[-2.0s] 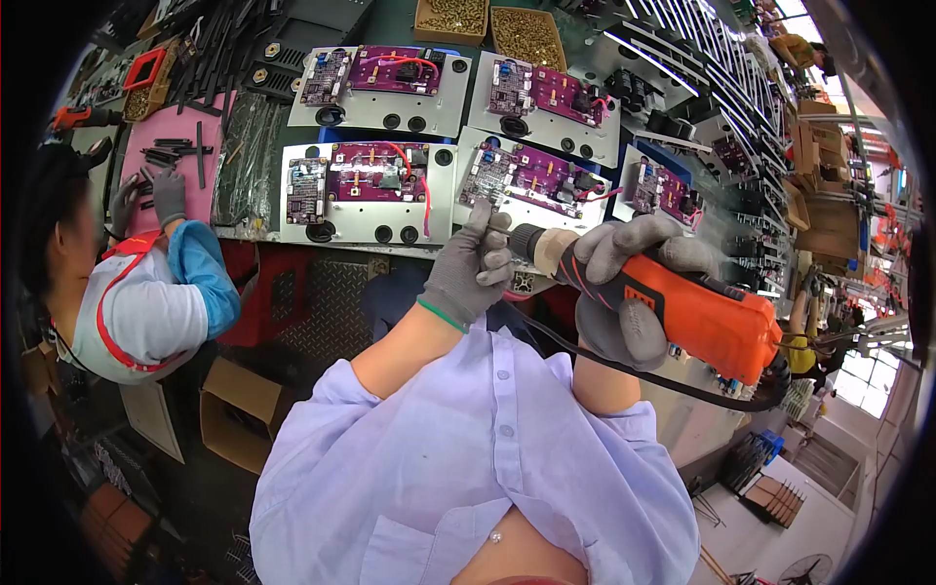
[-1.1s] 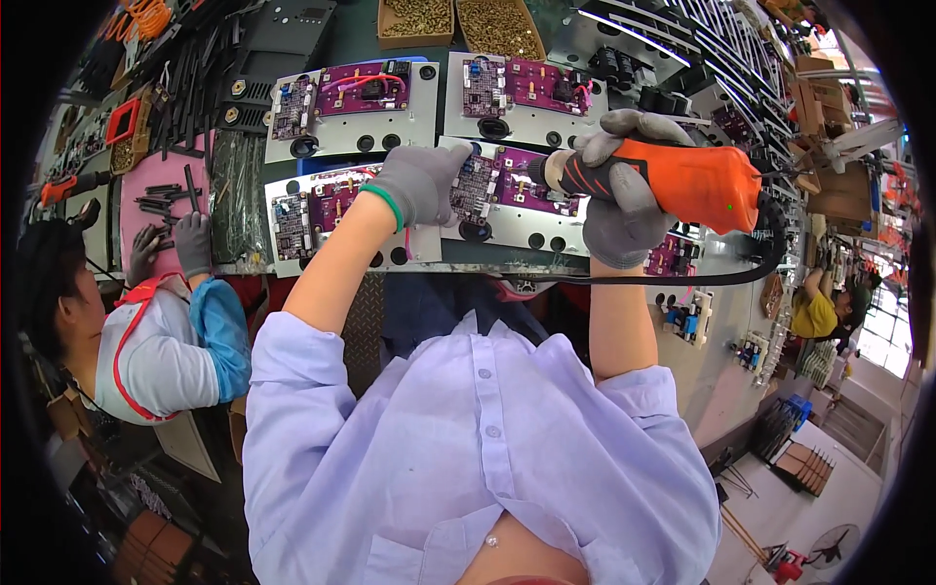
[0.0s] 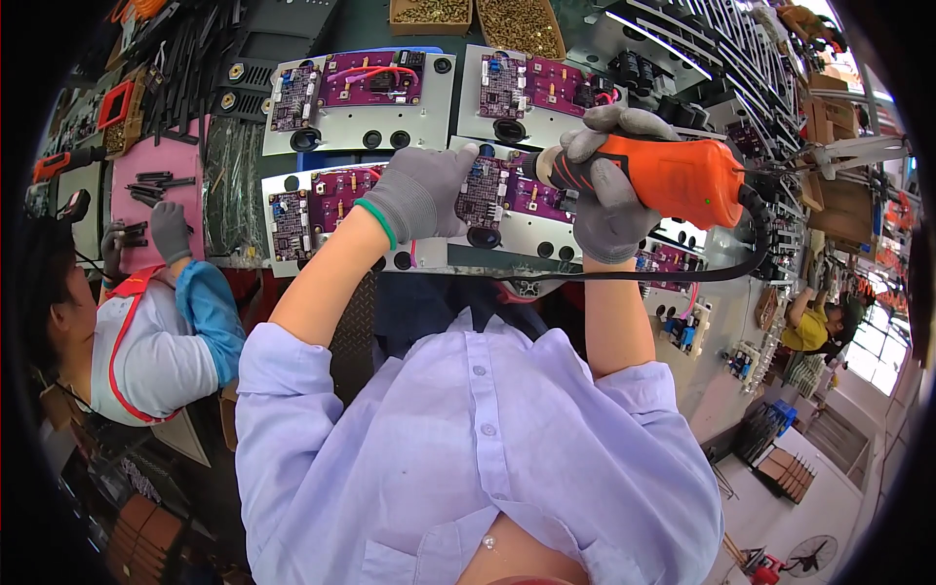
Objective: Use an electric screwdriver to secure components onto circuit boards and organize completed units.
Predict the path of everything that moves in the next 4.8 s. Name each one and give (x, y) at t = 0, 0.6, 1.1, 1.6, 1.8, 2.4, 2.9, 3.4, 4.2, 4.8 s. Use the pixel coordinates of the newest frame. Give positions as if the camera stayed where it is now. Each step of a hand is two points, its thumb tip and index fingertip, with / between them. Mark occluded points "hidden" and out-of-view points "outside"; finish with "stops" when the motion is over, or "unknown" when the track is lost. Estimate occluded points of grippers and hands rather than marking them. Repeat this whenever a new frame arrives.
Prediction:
orange electric screwdriver: (646, 175) (657, 190) (640, 175) (645, 156) (697, 194) (696, 230) (687, 241) (638, 166) (576, 124) (663, 274)
left hand: (458, 223)/(467, 153) (459, 227)/(473, 157) (462, 227)/(476, 158) (476, 202)/(472, 135) (419, 129)/(429, 109) (464, 156)/(490, 166) (467, 162)/(489, 165) (512, 227)/(490, 200) (486, 233)/(467, 209) (477, 69)/(484, 59)
right hand: (597, 173)/(627, 113) (608, 184)/(640, 125) (562, 159)/(603, 124) (576, 154)/(590, 105) (688, 208)/(707, 110) (710, 253)/(742, 159) (693, 268)/(737, 180) (581, 167)/(604, 99) (499, 133)/(505, 103) (621, 256)/(654, 234)

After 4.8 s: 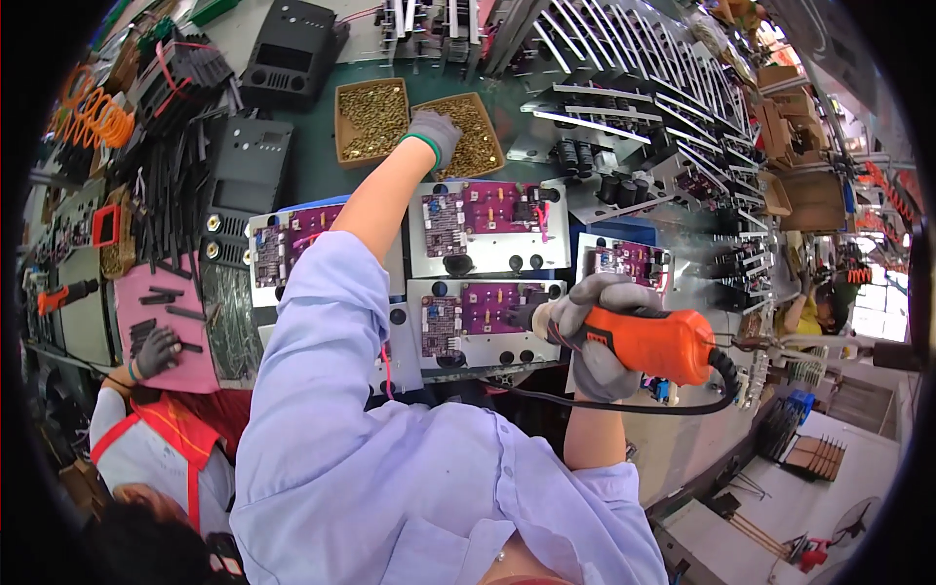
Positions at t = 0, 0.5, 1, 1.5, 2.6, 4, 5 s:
orange electric screwdriver: (626, 333) (638, 331) (665, 259) (628, 242) (625, 285) (578, 162) (606, 175)
handful of brass screws: hidden (425, 139) (437, 166) (428, 242) (440, 264) hidden hidden
left hand: (443, 147)/(449, 135) (432, 115)/(442, 112) (434, 142)/(451, 139) (425, 196)/(442, 208) (434, 215)/(454, 238) (455, 259)/(439, 183) (409, 201)/(425, 189)
right hand: (585, 324)/(611, 300) (606, 345)/(631, 290) (683, 266)/(705, 205) (651, 257)/(671, 186) (641, 303)/(670, 226) (529, 151)/(552, 124) (594, 167)/(593, 112)

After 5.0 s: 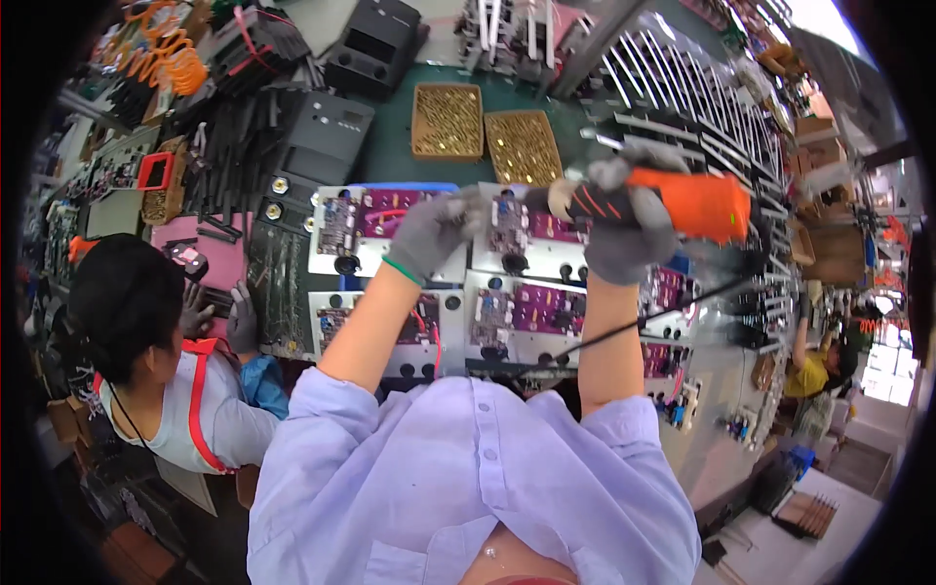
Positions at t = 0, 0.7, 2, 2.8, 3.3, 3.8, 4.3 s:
orange electric screwdriver: (654, 202) (663, 245) (622, 172) (589, 139) (641, 166) (658, 252) (655, 265)
left hand: (463, 202)/(479, 193) (506, 216)/(522, 224) (484, 233)/(501, 231) (511, 248)/(509, 248) (496, 199)/(505, 218) (501, 205)/(517, 208) (502, 210)/(519, 218)
right hand: (645, 193)/(648, 145) (683, 254)/(695, 205) (588, 160)/(610, 131) (554, 136)/(570, 115) (626, 156)/(639, 119) (664, 256)/(684, 207) (642, 270)/(678, 221)

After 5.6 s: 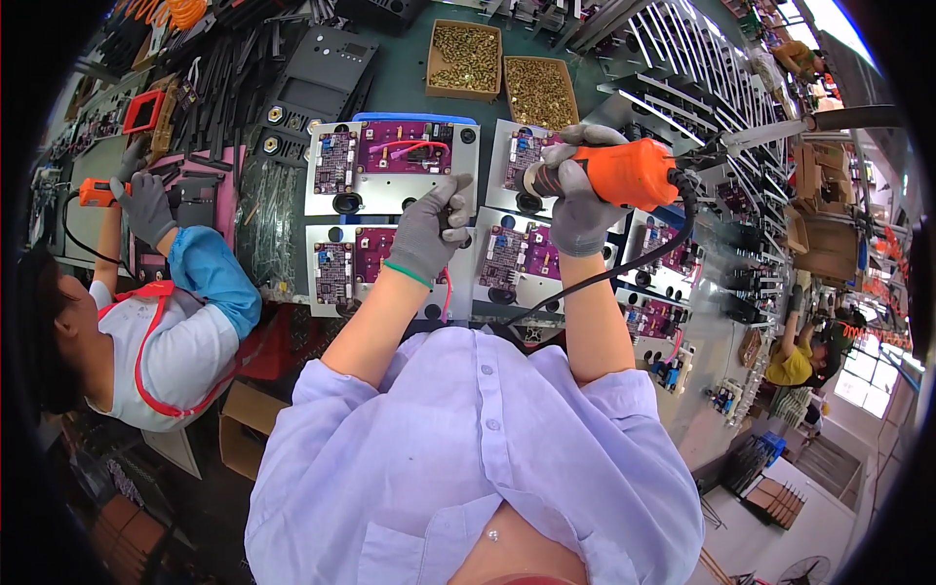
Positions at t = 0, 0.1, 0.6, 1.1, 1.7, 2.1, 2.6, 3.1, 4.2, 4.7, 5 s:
orange electric screwdriver: (610, 174) (611, 173) (613, 172) (621, 175) (662, 249) (661, 265) (660, 259) (641, 207) (617, 165) (658, 247) (660, 278)
handful of brass screws: hidden hidden hidden (455, 207) (490, 215) (496, 217) hidden hidden hidden (455, 236) (463, 252)
left hand: (446, 178)/(467, 180) (448, 179)/(467, 180) (455, 179)/(473, 181) (451, 167)/(471, 179) (494, 174)/(508, 185) (503, 180)/(515, 192) (496, 180)/(513, 191) (483, 202)/(503, 208) (440, 185)/(461, 179) (456, 196)/(478, 205) (464, 209)/(484, 217)
right hand: (565, 165)/(586, 130) (568, 167)/(589, 131) (565, 160)/(592, 137) (589, 163)/(607, 124) (656, 253)/(694, 206) (649, 270)/(689, 226) (657, 264)/(701, 217) (620, 191)/(647, 162) (577, 153)/(602, 136) (665, 261)/(692, 196) (656, 288)/(691, 228)

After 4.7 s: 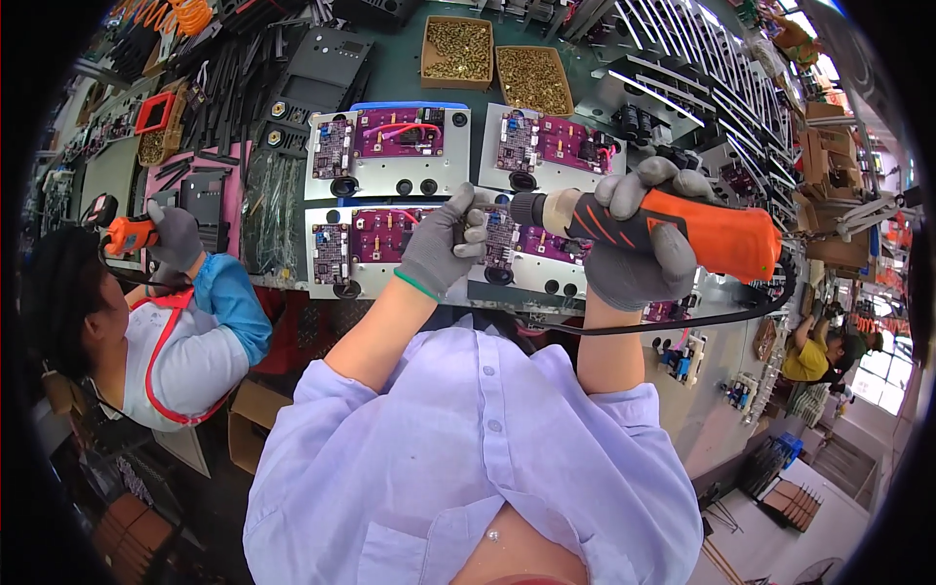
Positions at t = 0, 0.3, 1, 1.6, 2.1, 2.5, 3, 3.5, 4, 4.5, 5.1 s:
orange electric screwdriver: (658, 227) (661, 258) (636, 301) (600, 224) (581, 210) (636, 277) (650, 319) (628, 270) (620, 252) (686, 295) (735, 341)
handful of brass screws: (461, 230) (469, 245) (489, 282) (488, 284) (488, 285) (488, 286) (512, 293) hidden hidden hidden (565, 282)
left hand: (460, 189)/(482, 198) (469, 202)/(488, 209) (477, 249)/(498, 251) (482, 265)/(494, 259) (470, 257)/(492, 264) (476, 252)/(495, 253) (502, 258)/(523, 264) (509, 268)/(529, 265) (490, 274)/(506, 262) (496, 255)/(513, 245) (568, 243)/(588, 257)
right hand: (666, 241)/(690, 172) (658, 269)/(691, 205) (610, 315)/(627, 251) (558, 233)/(570, 180) (532, 222)/(543, 186) (621, 287)/(631, 219) (638, 336)/(653, 272) (595, 277)/(613, 226) (574, 256)/(591, 215) (677, 305)/(695, 232) (726, 352)/(764, 298)

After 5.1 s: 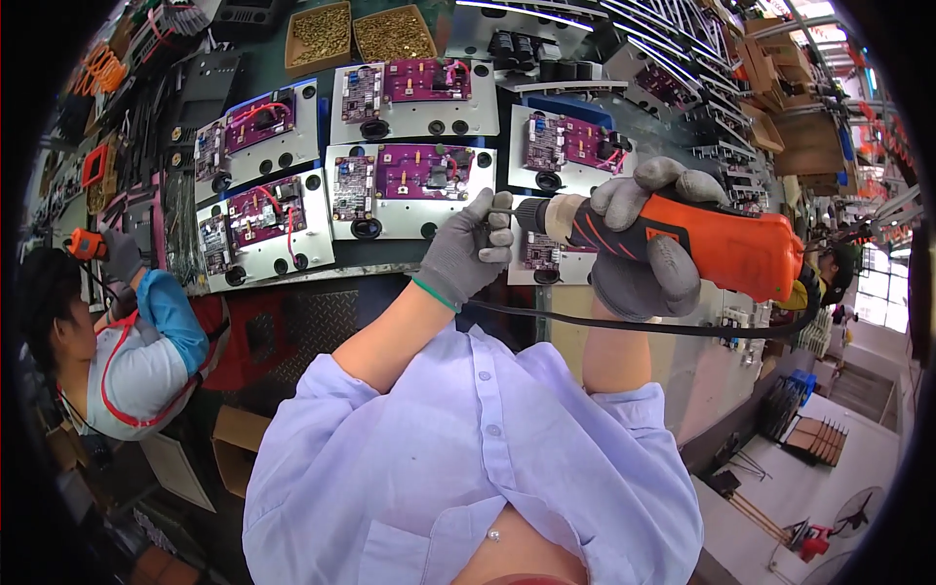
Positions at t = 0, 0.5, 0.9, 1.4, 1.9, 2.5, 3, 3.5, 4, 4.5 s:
orange electric screwdriver: (673, 238) (691, 267) (691, 244) (650, 136) (635, 125) (617, 103) (670, 189) (663, 215) (660, 231) (650, 224)
handful of brass screws: (484, 233) (503, 226) (503, 214) hidden hidden hidden hidden (496, 211) (499, 211) hidden
left hand: (480, 191)/(503, 200) (500, 186)/(523, 194) (498, 177)/(521, 188) (502, 176)/(518, 185) (497, 184)/(509, 186) (494, 180)/(504, 181) (488, 167)/(509, 184) (494, 174)/(514, 185) (493, 172)/(514, 179) (509, 209)/(506, 216)
right hand: (666, 256)/(695, 171) (675, 285)/(723, 217) (674, 272)/(718, 198) (616, 117)/(641, 95) (602, 111)/(622, 91) (583, 99)/(599, 77) (661, 192)/(681, 131) (652, 227)/(681, 161) (647, 240)/(688, 184) (631, 226)/(669, 176)

